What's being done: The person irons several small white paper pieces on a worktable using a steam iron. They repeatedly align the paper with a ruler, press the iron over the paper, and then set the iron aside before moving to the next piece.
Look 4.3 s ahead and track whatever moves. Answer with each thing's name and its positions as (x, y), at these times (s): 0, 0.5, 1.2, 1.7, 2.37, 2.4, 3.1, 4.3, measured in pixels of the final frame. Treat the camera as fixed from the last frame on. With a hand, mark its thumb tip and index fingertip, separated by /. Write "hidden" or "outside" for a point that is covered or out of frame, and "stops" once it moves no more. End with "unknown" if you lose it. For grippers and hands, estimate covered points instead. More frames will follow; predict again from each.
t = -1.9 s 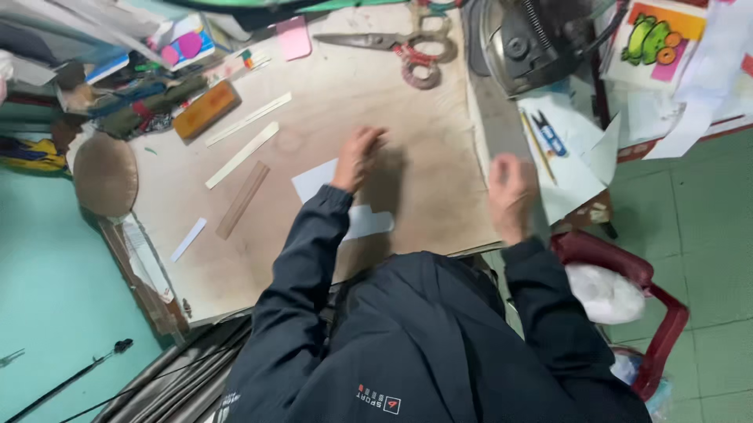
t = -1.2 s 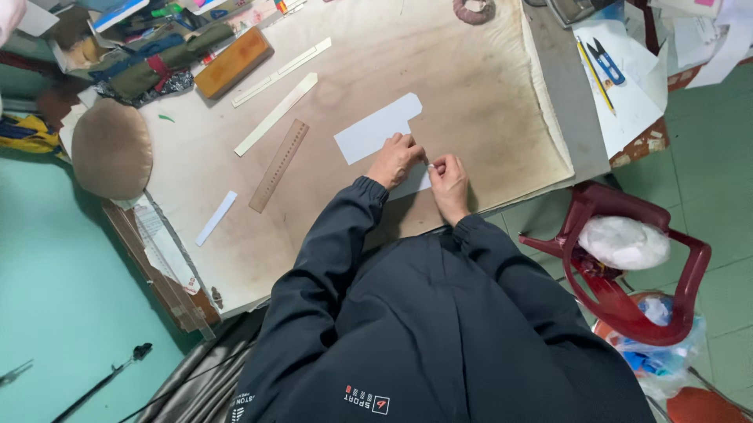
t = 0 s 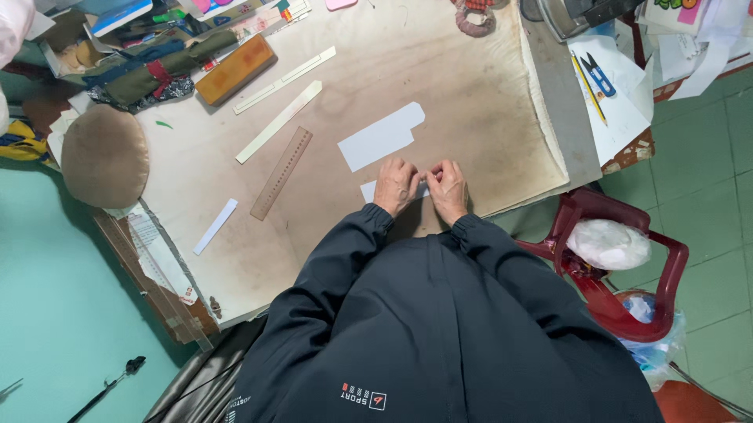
steam iron: (576, 16) (576, 16) (576, 16) (576, 16) (576, 16) (576, 16) outside (471, 180)
right hand: (425, 172)/(435, 173) (425, 173)/(435, 173) (424, 174)/(434, 173) (426, 173)/(434, 174) (424, 173)/(433, 173) (423, 173)/(433, 173) outside (472, 196)/(463, 178)

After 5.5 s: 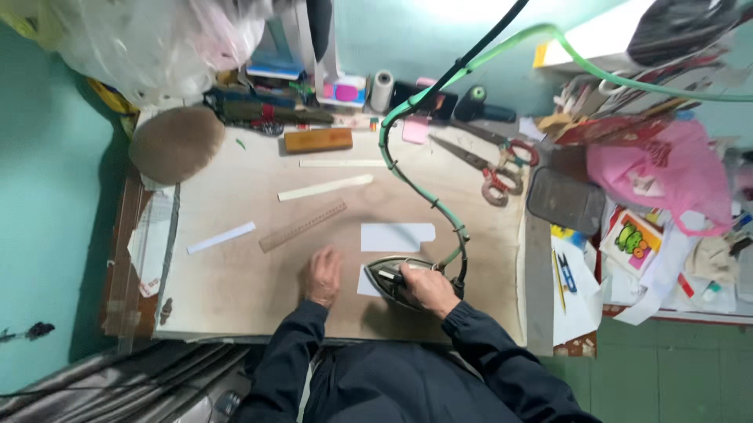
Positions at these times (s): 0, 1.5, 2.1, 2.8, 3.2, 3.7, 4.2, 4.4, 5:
steam iron: (406, 283) (451, 301) (473, 280) (383, 242) (460, 238) (465, 233) (464, 232) (463, 232) (451, 231)
metal ruler: (302, 227) (382, 292) (387, 290) (384, 291) (395, 285) stops
left hand: (339, 261)/(339, 252) (388, 287)/(394, 275) (391, 289)/(402, 281) (390, 297)/(391, 294) (406, 270)/(410, 264) (422, 251)/(421, 248) (418, 247)/(416, 246) stops
right hand: (401, 291)/(404, 274) (452, 312)/(456, 299) (475, 279)/(481, 268) (375, 251)/(375, 236) (463, 245)/(468, 230) (461, 236)/(469, 227) (463, 236)/(469, 228) (459, 237)/(468, 228) (455, 238)/(458, 226)

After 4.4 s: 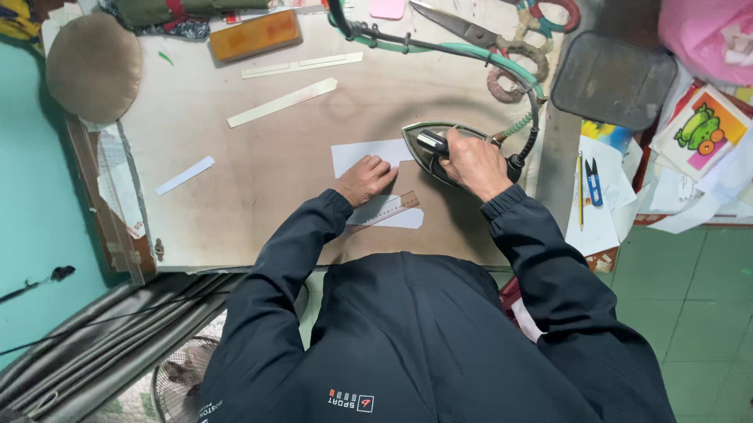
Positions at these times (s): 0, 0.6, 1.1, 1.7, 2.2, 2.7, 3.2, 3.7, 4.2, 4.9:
steam iron: (448, 153) (432, 154) (428, 153) (421, 161) (412, 168) (400, 173) (434, 182) (445, 184) (495, 187) (624, 80)
metal ruler: (375, 216) (375, 216) (375, 216) (365, 225) (363, 220) (343, 232) (362, 179) (372, 179) (379, 176) (385, 173)
left hand: (391, 176)/(396, 170) (390, 178)/(396, 171) (390, 179)/(395, 170) (386, 210)/(387, 204) (375, 219)/(372, 210) (358, 227)/(362, 217) (363, 184)/(365, 165) (380, 179)/(385, 167) (390, 174)/(401, 165) (384, 175)/(404, 159)
right hand: (442, 161)/(454, 147) (435, 164)/(438, 149) (430, 167)/(433, 151) (417, 176)/(422, 156) (413, 179)/(415, 163) (398, 183)/(402, 166) (436, 196)/(438, 177) (446, 197)/(450, 181) (501, 184)/(509, 170) (639, 54)/(662, 62)

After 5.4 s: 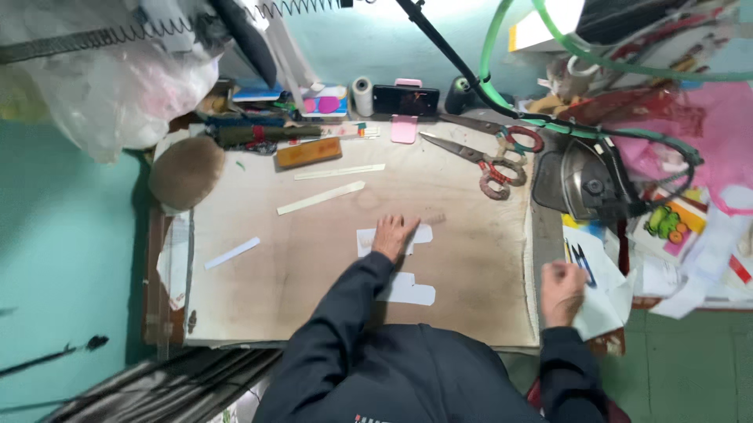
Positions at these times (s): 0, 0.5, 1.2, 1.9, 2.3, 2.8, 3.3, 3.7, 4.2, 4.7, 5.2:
metal ruler: (407, 224) (399, 178) (386, 187) stops
cream pointed template strip: (321, 197) (321, 197) (321, 197) (324, 196) (330, 195) (400, 293) (395, 285) stops
left hand: (408, 228)/(421, 217) (385, 190)/(384, 185) (360, 238)/(357, 230) (315, 207)/(306, 191) (317, 199)/(313, 196) (394, 290)/(399, 286) (416, 304)/(417, 290) stops
right hand: (548, 266)/(556, 267) (460, 288)/(465, 287) (426, 288)/(429, 289) (440, 277)/(443, 271) (448, 276)/(454, 271) (448, 294)/(447, 289) (441, 284)/(444, 285) stops

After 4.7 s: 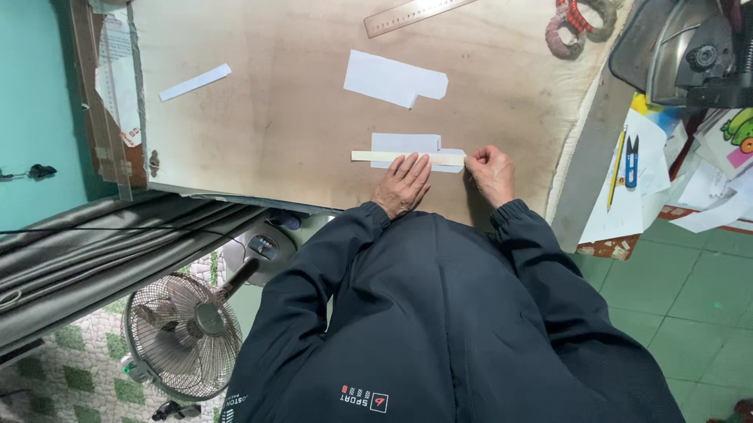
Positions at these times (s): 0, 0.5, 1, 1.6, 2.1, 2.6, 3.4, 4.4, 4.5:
steam iron: (694, 59) (694, 59) (694, 59) (694, 59) (694, 59) (694, 59) (707, 56) (511, 222) (512, 222)
cream pointed template strip: (409, 157) (410, 158) (410, 158) (410, 159) (410, 163) (409, 163) (413, 169) (405, 173) (407, 172)
left hand: (432, 183)/(435, 164) (432, 184)/(434, 163) (432, 184)/(435, 164) (432, 184)/(435, 165) (435, 172)/(430, 169) (430, 165)/(429, 164) (428, 169)/(436, 168) stops
right hand: (468, 159)/(472, 160) (469, 160)/(473, 161) (467, 160)/(473, 161) (466, 166)/(469, 161) (452, 174)/(457, 171) (453, 168)/(456, 164) (711, 65)/outside (520, 228)/(529, 209) (518, 229)/(528, 214)

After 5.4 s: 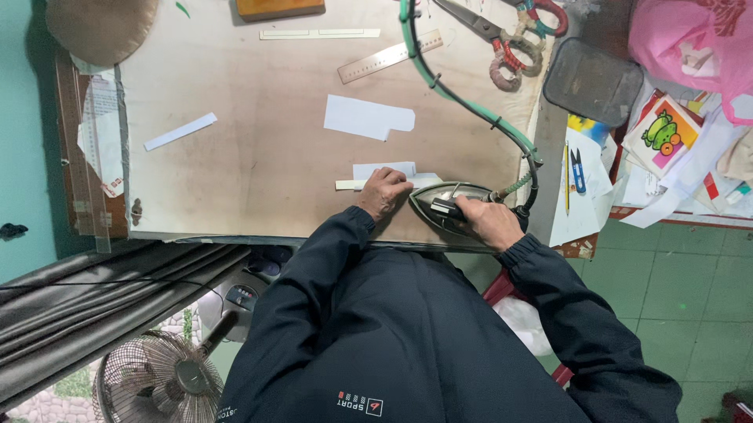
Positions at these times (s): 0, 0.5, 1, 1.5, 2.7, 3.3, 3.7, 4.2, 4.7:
steam iron: (456, 209) (455, 206) (449, 205) (419, 204) (375, 206) (385, 203) (439, 205) (475, 207) (520, 191)
metal ruler: (389, 56) (389, 56) (389, 56) (389, 56) (394, 54) (366, 123) (356, 195) (396, 190) (433, 185)
left hand: (407, 185)/(411, 187) (404, 185)/(410, 186) (371, 188)/(360, 189) (364, 185)/(359, 184) (379, 69)/(377, 61) (346, 134)/(349, 119) (357, 197)/(354, 184) (376, 189)/(394, 188) (417, 190)/(434, 187)
right hand: (461, 226)/(459, 205) (458, 222)/(459, 204) (454, 222)/(455, 204) (422, 217)/(427, 203) (386, 208)/(383, 201) (389, 205)/(386, 200) (435, 223)/(442, 204) (468, 220)/(481, 206) (516, 180)/(530, 183)

